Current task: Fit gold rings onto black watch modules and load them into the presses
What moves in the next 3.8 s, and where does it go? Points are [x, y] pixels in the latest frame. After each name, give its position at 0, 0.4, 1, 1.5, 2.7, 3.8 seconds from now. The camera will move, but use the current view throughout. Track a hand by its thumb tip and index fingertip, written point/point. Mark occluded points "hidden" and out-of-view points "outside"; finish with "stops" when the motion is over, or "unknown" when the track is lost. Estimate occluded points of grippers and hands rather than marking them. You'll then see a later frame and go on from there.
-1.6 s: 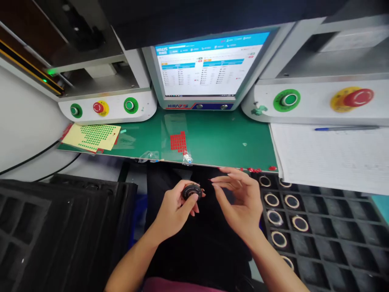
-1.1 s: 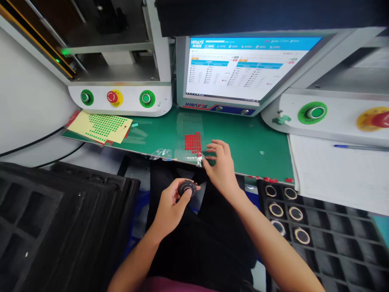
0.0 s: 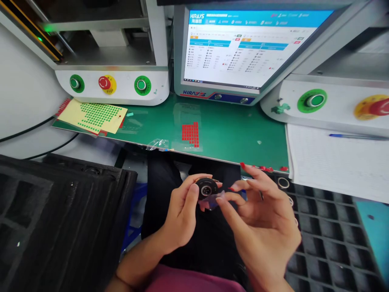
black watch module with gold ring: [207, 190] [213, 197] [213, 197] [216, 187] [329, 231] hidden
clear plastic film piece: [212, 200] [215, 207] [229, 205] [233, 198] hidden hidden
small red sticker: [243, 165] [225, 159] [240, 155] [262, 164] hidden hidden
small red sticker: hidden hidden [242, 184] [250, 187] hidden hidden
left hand: [199, 180]/[213, 180] [209, 188]/[225, 193] [221, 203]/[226, 192] [218, 182]/[223, 181] [271, 209]/[268, 192] [249, 202]/[248, 198]
right hand: [222, 196]/[246, 182] [222, 200]/[230, 175] [237, 197]/[255, 168] [238, 193]/[273, 177] [318, 223]/[354, 230] [297, 201]/[311, 199]

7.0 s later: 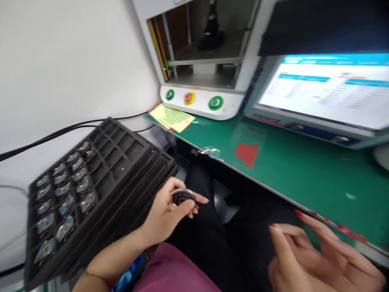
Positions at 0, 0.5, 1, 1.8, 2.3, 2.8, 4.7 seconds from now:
black watch module with gold ring: [184, 198] [274, 225] [287, 234] [286, 234] [275, 230] [268, 224] [275, 247]
small red sticker: [298, 213] [340, 233] [324, 223] [306, 208] [296, 201] [289, 198] [326, 214]
small red sticker: [272, 226] [316, 249] [311, 245] [303, 237] [290, 227] [280, 218] [284, 225]
left hand: [197, 200]/[186, 200] [278, 234]/[307, 210] [303, 260]/[339, 221] [305, 253]/[343, 222] [290, 242]/[326, 228] [286, 223]/[299, 233] [283, 213]/[291, 254]
right hand: [282, 237]/[330, 238] [316, 245]/[372, 248] [309, 240]/[349, 233] [301, 233]/[343, 229] [286, 226]/[316, 215] [305, 230]/[321, 220] [296, 250]/[377, 254]

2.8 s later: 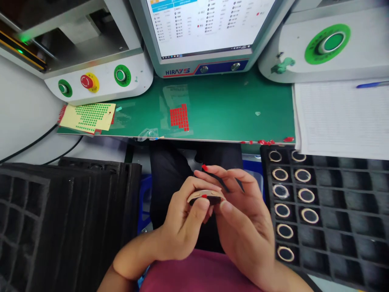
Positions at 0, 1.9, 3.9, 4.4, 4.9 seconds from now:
black watch module with gold ring: [206, 198] [213, 226] [189, 122] stops
black watch module with gold ring: hidden hidden hidden [118, 207] [226, 194]
small red sticker: [205, 168] [231, 172] hidden [186, 189] hidden
small red sticker: [205, 196] [207, 207] hidden hidden hidden
left hand: [208, 202]/[224, 198] [200, 195]/[223, 231] unknown
right hand: [224, 197]/[232, 176] [222, 231]/[270, 198] unknown

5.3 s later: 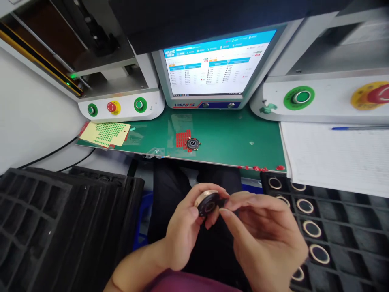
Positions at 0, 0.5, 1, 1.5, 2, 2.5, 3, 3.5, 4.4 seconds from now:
black watch module with gold ring: [208, 203] [193, 218] [195, 221] [200, 206] [200, 206] [201, 205] [203, 195] [201, 204] [206, 233]
small red sticker: hidden hidden hidden [205, 223] [204, 221] [202, 219] [199, 203] [196, 195] hidden
left hand: [203, 202]/[226, 194] [187, 221]/[213, 208] [188, 229]/[218, 212] [192, 210]/[211, 191] [194, 215]/[211, 191] [192, 219]/[206, 179] [191, 193]/[214, 180] [189, 184]/[210, 208] [205, 213]/[218, 244]
right hand: [223, 206]/[246, 203] [224, 208]/[249, 207] [226, 207]/[251, 206] [205, 221]/[221, 218] [203, 218]/[221, 218] [201, 216]/[217, 215] [208, 208]/[217, 203] [201, 211]/[221, 198] unknown

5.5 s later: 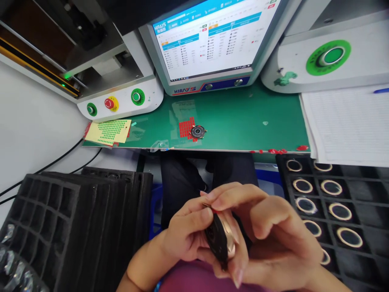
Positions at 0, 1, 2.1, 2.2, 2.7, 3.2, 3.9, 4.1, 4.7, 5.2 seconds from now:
black watch module with gold ring: [220, 237] [211, 221] [207, 223] [209, 225] [212, 203] [210, 202] [215, 166] [226, 151] [243, 153] [248, 164]
left hand: [203, 207]/[219, 242] [195, 191]/[225, 236] [197, 194]/[215, 228] [198, 195]/[218, 229] [203, 179]/[220, 210] [201, 178]/[219, 210] [208, 152]/[225, 169] [207, 136]/[229, 151] [197, 138]/[199, 126] [195, 137]/[199, 127]
right hand: [218, 280]/[257, 244] [209, 253]/[243, 204] [208, 249]/[238, 199] [209, 251]/[241, 195] [215, 231]/[252, 175] [213, 227]/[227, 180] [213, 181]/[230, 145] [225, 166]/[251, 132] [239, 167]/[267, 138] [243, 177]/[276, 161]

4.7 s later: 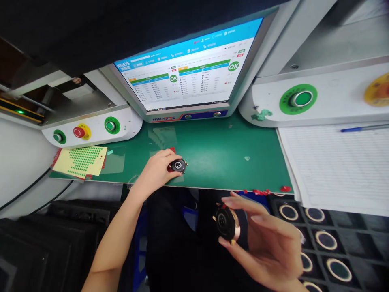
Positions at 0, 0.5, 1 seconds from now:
black watch module with gold ring: [227, 222] [233, 246] outside
right hand: [224, 232]/[253, 219] [229, 255]/[266, 260] outside

